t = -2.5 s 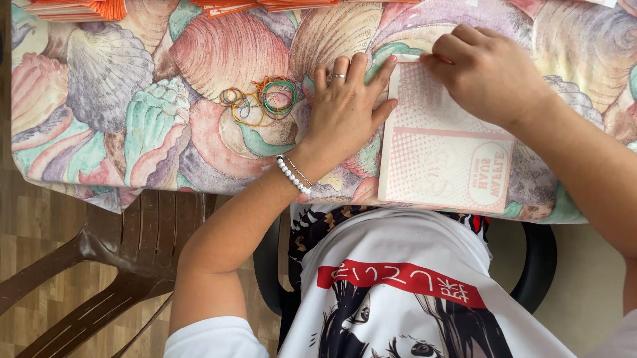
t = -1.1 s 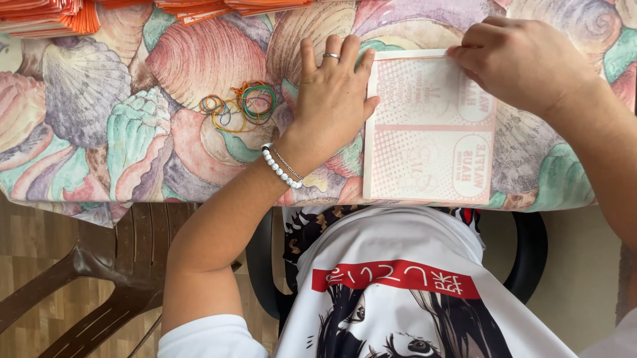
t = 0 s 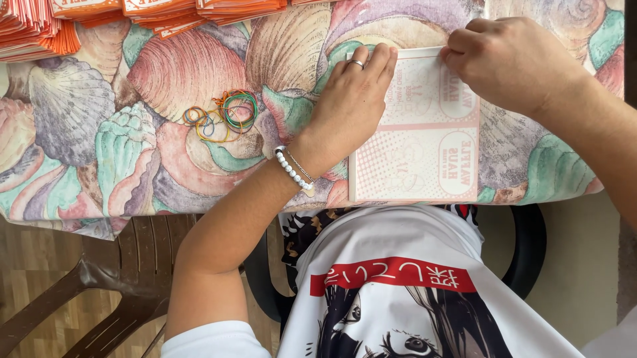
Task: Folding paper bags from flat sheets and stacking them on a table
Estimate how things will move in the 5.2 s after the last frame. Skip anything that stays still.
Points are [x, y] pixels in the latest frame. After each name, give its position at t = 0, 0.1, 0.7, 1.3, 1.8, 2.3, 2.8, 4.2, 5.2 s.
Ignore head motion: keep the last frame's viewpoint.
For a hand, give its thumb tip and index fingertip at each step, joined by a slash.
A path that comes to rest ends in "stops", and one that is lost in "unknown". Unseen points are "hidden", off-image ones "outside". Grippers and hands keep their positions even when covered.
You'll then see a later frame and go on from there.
orange and white Waffle Haus paper bag sheet: [416, 125] [416, 125] [414, 123] [415, 123] [410, 127] [423, 121] [514, 25] [439, 73] outside
left hand: [374, 89]/[393, 47] [376, 90]/[395, 47] [379, 86]/[409, 47] [385, 85]/[412, 45] [376, 84]/[404, 50] [379, 57]/[386, 49] outside outside outside
right hand: [458, 45]/[468, 62] [465, 49]/[438, 52] [458, 50]/[471, 60] [463, 41]/[488, 60] [501, 57]/[457, 49] [503, 61]/[509, 13] [560, 9]/outside [483, 25]/outside outside

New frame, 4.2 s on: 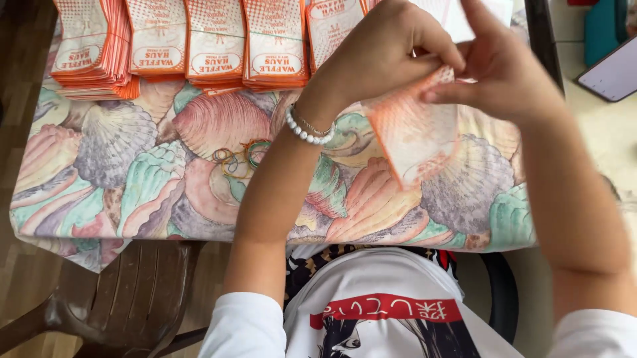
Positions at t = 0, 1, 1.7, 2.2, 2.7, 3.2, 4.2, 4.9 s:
orange and white Waffle Haus paper bag sheet: [416, 127] [386, 36] [386, 41] [390, 60] [389, 75] [390, 111] [388, 136] [392, 142]
left hand: [436, 56]/[455, 70] [382, 7]/outside [383, 20]/outside [393, 16]/outside [391, 32]/[386, 20] [356, 79]/[351, 63] [337, 167]/[323, 145] [360, 180]/[357, 142]
right hand: [442, 102]/outside [420, 34]/[443, 13] [425, 12]/outside [430, 20]/outside [428, 33]/[448, 8] [454, 67]/outside [368, 170]/[370, 170] [383, 176]/[380, 176]

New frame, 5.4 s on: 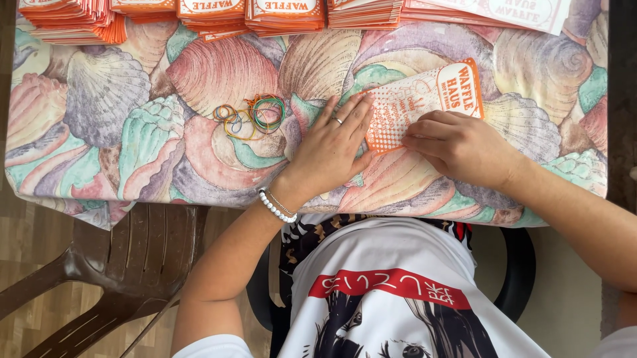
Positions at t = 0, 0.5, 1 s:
orange and white Waffle Haus paper bag sheet: [422, 105] [411, 112] [417, 104]
right hand: [409, 146]/[408, 145] [394, 104]/[394, 82] [441, 131]/[423, 134]

